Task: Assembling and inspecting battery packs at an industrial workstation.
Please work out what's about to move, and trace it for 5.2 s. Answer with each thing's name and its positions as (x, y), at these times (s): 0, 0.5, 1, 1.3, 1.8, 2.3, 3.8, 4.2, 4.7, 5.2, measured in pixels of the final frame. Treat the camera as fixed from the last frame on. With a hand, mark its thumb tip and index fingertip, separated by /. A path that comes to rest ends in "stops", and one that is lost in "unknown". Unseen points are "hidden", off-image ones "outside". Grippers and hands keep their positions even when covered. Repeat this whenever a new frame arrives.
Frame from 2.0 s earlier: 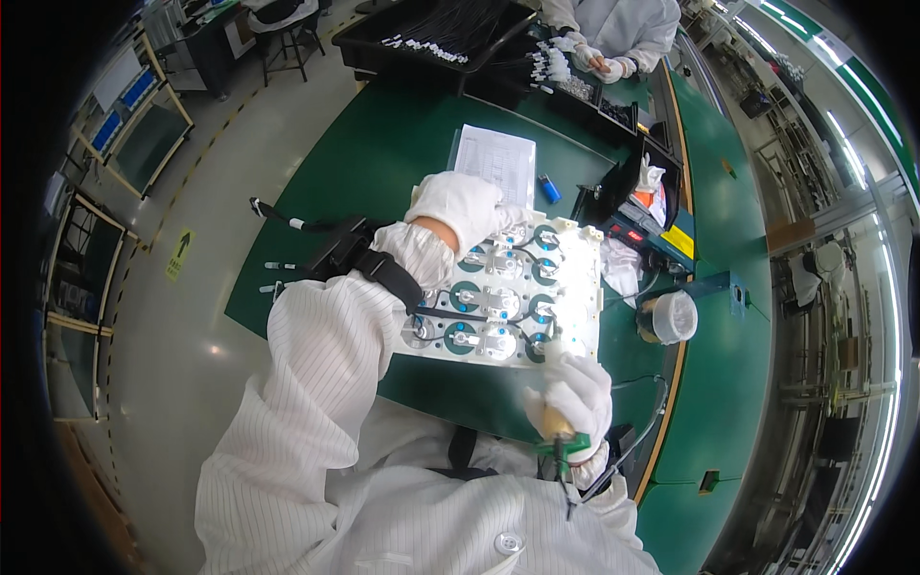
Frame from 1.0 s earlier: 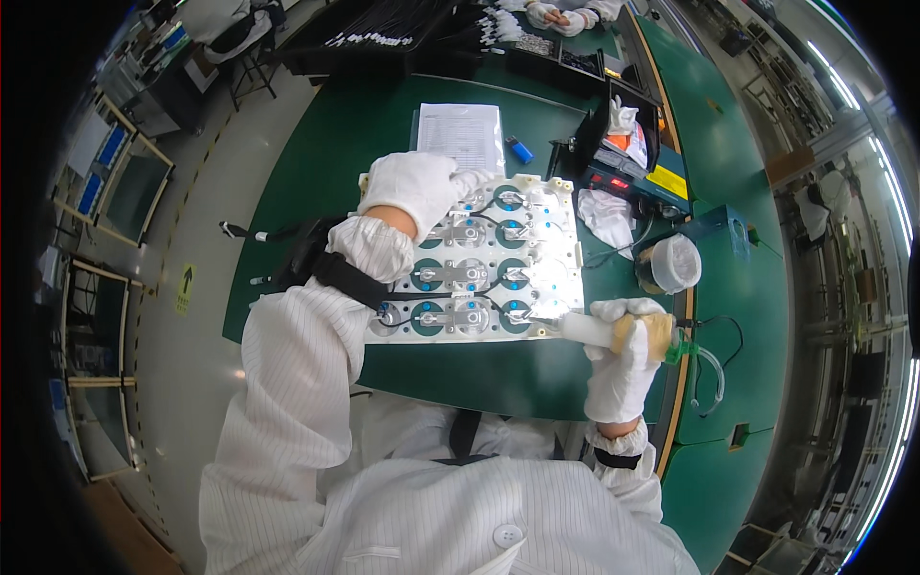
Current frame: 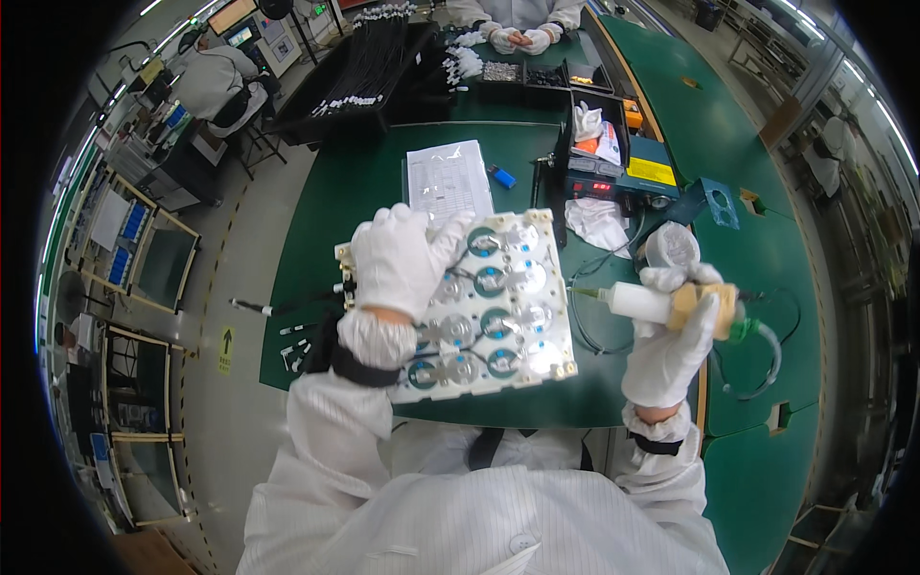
battery pack with blue cells in a white frame: (460, 302) (458, 337) (462, 335) (460, 339) (454, 342) (460, 343) (466, 346) stops
glue dispenser syringe with green cap and hose: (676, 308) (616, 284) (624, 294) (630, 278) (544, 294) (563, 289) (618, 393) (617, 394) (596, 396) (559, 390)
left hand: (465, 222)/(419, 237) (472, 299)/(424, 302) (474, 308)/(425, 310) (476, 313)/(426, 313) (486, 324)/(433, 323) (487, 325)/(435, 317) (486, 317)/(429, 314) (485, 315)/(430, 317) stops
right hand: (704, 296)/(692, 266) (625, 268)/(615, 250) (619, 284)/(619, 258) (589, 276)/(602, 248) (495, 322)/(511, 292) (495, 333)/(510, 287) (592, 391)/(617, 369) (594, 397)/(618, 366) (546, 411)/(575, 371) (503, 417)/(524, 391)

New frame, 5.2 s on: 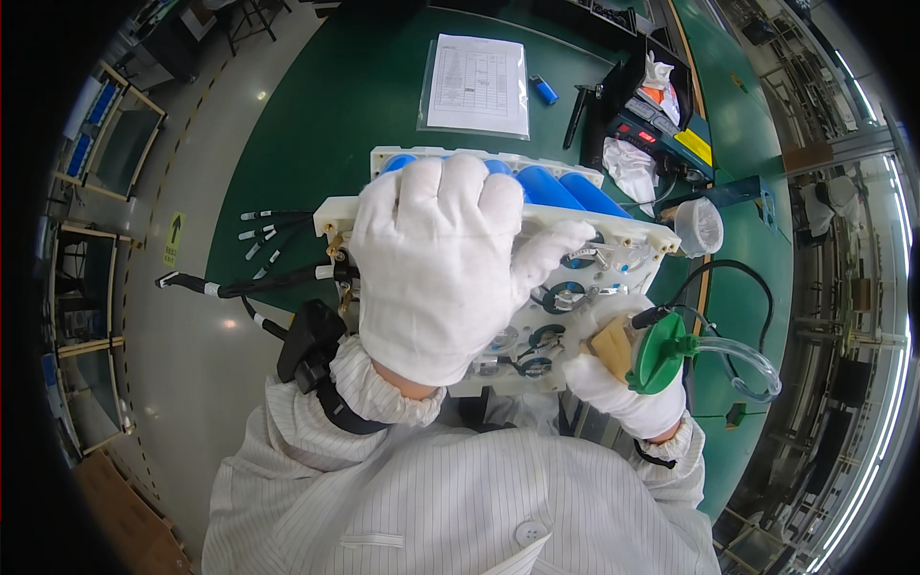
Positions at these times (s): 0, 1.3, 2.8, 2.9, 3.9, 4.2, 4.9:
battery pack with blue cells in a white frame: (496, 262) (489, 199) (489, 199) (489, 199) (489, 257) (470, 254) (449, 221)
glue dispenser syringe with green cap and hose: (621, 348) (820, 211) (780, 200) stops
left hand: (567, 231)/(491, 212) (513, 100)/(463, 107) (328, 271)/(331, 260) (331, 273)/(335, 263) (416, 364)/(399, 302) (345, 245)/(353, 250) (350, 307)/(344, 287)
right hand: (552, 369)/(577, 340) (806, 185)/(807, 186) (629, 299)/(626, 284) (623, 302)/(620, 286) (566, 343)/(584, 270) (560, 244)/(593, 224) (560, 266)/(569, 235)

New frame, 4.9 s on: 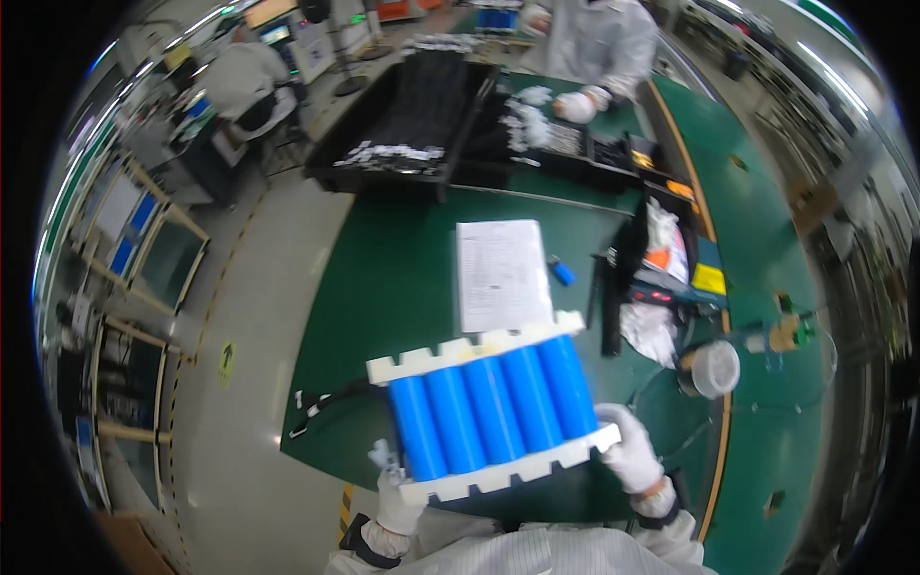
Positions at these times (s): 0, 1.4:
battery pack with blue cells in a white frame: (490, 407) (758, 567)
left hand: (414, 476)/(406, 460) (707, 571)/(692, 572)
right hand: (583, 447)/(592, 413) (810, 546)/(800, 551)

